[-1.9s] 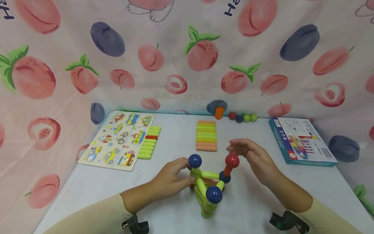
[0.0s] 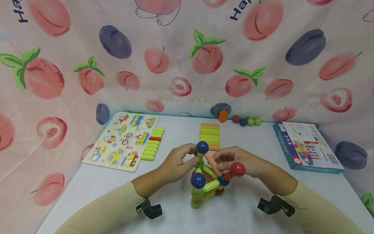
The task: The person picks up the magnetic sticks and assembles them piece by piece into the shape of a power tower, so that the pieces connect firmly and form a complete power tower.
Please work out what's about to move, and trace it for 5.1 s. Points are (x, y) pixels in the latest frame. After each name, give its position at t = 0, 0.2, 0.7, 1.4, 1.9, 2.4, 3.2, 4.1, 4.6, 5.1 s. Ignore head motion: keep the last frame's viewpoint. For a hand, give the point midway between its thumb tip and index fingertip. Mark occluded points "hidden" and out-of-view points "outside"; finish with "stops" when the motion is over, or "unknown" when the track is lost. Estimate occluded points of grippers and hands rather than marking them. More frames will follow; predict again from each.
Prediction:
long peach magnetic stick: (213, 164) (213, 164) (213, 164) (205, 162) (196, 171) (196, 170) (196, 170) (202, 176) (214, 176) (214, 176)
long peach magnetic stick: (213, 148) (213, 148) (213, 148) (213, 148) (205, 148) (210, 151) (211, 165) (203, 160) (200, 163) (200, 163)
left hand: (202, 154) (203, 154) (204, 154) (193, 173) (192, 186) (199, 158) (201, 159) (191, 174) (191, 167) (204, 154)
right hand: (213, 162) (219, 161) (225, 171) (218, 165) (206, 152) (217, 156) (213, 167) (211, 159) (210, 145) (217, 149)

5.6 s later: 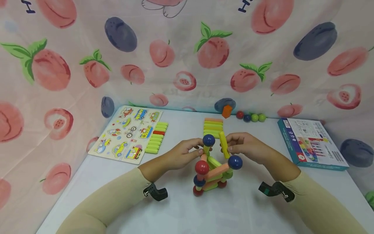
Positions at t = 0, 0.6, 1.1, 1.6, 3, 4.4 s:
long peach magnetic stick: (218, 170) (218, 170) (218, 170) (227, 162) (226, 163) (216, 153)
long peach magnetic stick: (203, 157) (203, 157) (204, 157) (207, 169) (207, 170) (210, 169)
long yellow magnetic stick: (224, 145) (215, 155) (217, 155) (214, 157) (213, 158) hidden
short lime-green magnetic stick: (152, 151) (152, 151) (152, 151) (152, 151) (190, 133) (204, 148)
left hand: (208, 150) (207, 148) (205, 151) (196, 161) (187, 138) (195, 172)
right hand: (224, 148) (218, 157) (227, 171) (224, 160) (234, 157) (224, 174)

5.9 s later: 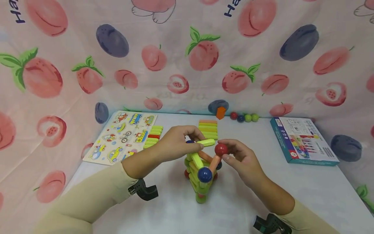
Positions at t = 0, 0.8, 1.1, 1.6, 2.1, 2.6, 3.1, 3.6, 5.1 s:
long peach magnetic stick: (214, 163) (214, 163) (214, 163) (202, 154) (204, 155) (204, 155) (204, 155) (204, 155) (206, 152)
short lime-green magnetic stick: (197, 161) (197, 161) (196, 162) (211, 161) (214, 160) (214, 160) (214, 160) (214, 160) (208, 161)
short lime-green magnetic stick: (206, 142) (205, 148) (204, 149) (195, 157) (198, 160) (198, 160) (198, 160) (198, 160) (195, 150)
short lime-green magnetic stick: (149, 146) (149, 146) (149, 146) (149, 146) (151, 148) (152, 150) (168, 154) (208, 138) (210, 147)
left hand: (204, 143) (190, 144) (186, 162) (196, 187) (160, 152) (151, 150) (169, 153) (204, 139) (196, 151)
right hand: (221, 148) (226, 168) (209, 191) (219, 163) (226, 156) (231, 149) (229, 148) (226, 146) (218, 169)

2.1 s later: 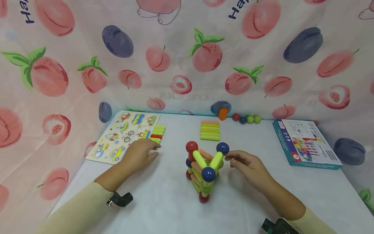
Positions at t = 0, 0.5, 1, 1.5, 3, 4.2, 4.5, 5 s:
short lime-green magnetic stick: (216, 161) (216, 161) (216, 161) (216, 161) (210, 161) (206, 160) stops
short lime-green magnetic stick: (200, 160) (200, 160) (200, 160) (200, 160) (197, 150) (199, 147) stops
short lime-green magnetic stick: (153, 148) (155, 149) (170, 154) (211, 138) (212, 148) stops
short lime-green magnetic stick: (154, 143) (154, 143) (154, 143) (154, 143) (154, 143) (165, 138) (197, 122) (210, 127)
left hand: (162, 152) (153, 150) (171, 153) (206, 139) (198, 151) (167, 139) (196, 125) (210, 127)
right hand: (228, 157) (233, 150) (231, 149) (228, 147) (220, 170) (224, 172) (220, 173) (218, 171)

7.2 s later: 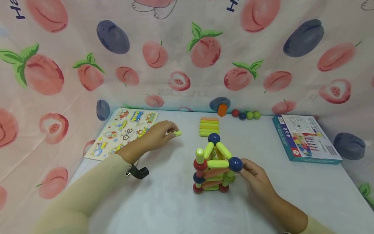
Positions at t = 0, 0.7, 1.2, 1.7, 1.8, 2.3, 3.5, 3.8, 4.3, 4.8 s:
short lime-green magnetic stick: (224, 151) (224, 151) (223, 150) (207, 153) (205, 153) stops
short lime-green magnetic stick: (218, 164) (218, 164) (218, 164) (223, 155) (222, 153) stops
short lime-green magnetic stick: (208, 150) (208, 150) (208, 150) (215, 168) stops
short lime-green magnetic stick: (200, 155) (200, 155) (200, 158) (239, 162) (238, 158) stops
short lime-green magnetic stick: (177, 133) (216, 127) (213, 127) (195, 157) stops
short red magnetic stick: (155, 134) (155, 134) (155, 134) (155, 134) (155, 134) (156, 134) (210, 128) stops
green magnetic ball: (257, 115) (257, 115) (257, 115) (257, 115) (257, 115) (257, 115) (257, 115) (257, 115) (256, 115) (252, 103)
left hand: (178, 133) (217, 126) (211, 135) (198, 164) (197, 165) (157, 135) (212, 129) stops
right hand: (235, 165) (235, 164) (229, 170) (214, 156) (211, 155) (233, 154) (225, 174) (228, 168) (256, 116) (246, 101)

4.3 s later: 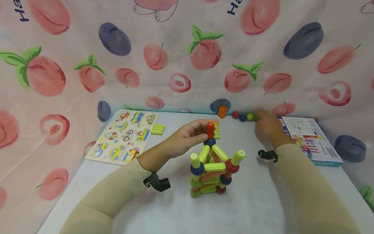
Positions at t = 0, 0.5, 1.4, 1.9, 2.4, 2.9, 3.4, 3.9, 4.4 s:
magnetic stick-and-ball tower: (212, 169) (210, 168) (210, 168) (210, 167) (200, 166) (201, 166) (202, 167) (214, 168) (214, 170)
short lime-green magnetic stick: (204, 154) (204, 154) (204, 154) (204, 154) (192, 158) (192, 159) (199, 163) (225, 167) (226, 166)
short lime-green magnetic stick: (220, 153) (220, 153) (220, 153) (220, 153) (202, 148) (203, 149) (202, 149) (204, 155) (205, 155)
short lime-green magnetic stick: (214, 167) (214, 167) (214, 167) (214, 167) (209, 162) (210, 162) (214, 158) (219, 151) (219, 151)
short lime-green magnetic stick: (238, 157) (238, 157) (238, 157) (238, 157) (223, 141) (222, 142) (219, 135) (203, 137) (204, 137)
short lime-green magnetic stick: (195, 161) (195, 161) (195, 161) (195, 161) (198, 169) (199, 170) (216, 171) (242, 149) (242, 148)
short red magnetic stick: (210, 130) (211, 131) (210, 132) (210, 132) (186, 136) (186, 137) (185, 145) (210, 174) (211, 175)
green magnetic ball: (257, 117) (252, 104) (212, 119) (212, 119) (185, 123) (185, 124) (183, 133) (213, 163) (213, 164)
blue magnetic ball: (243, 118) (243, 118) (238, 119) (237, 120) (235, 123) (227, 131) (223, 123) (203, 124) (203, 124)
left hand: (212, 132) (211, 132) (202, 136) (208, 148) (191, 153) (188, 160) (188, 169) (208, 191) (193, 150)
right hand: (256, 118) (246, 102) (235, 117) (236, 120) (233, 121) (233, 140) (212, 160) (204, 161) (245, 115)

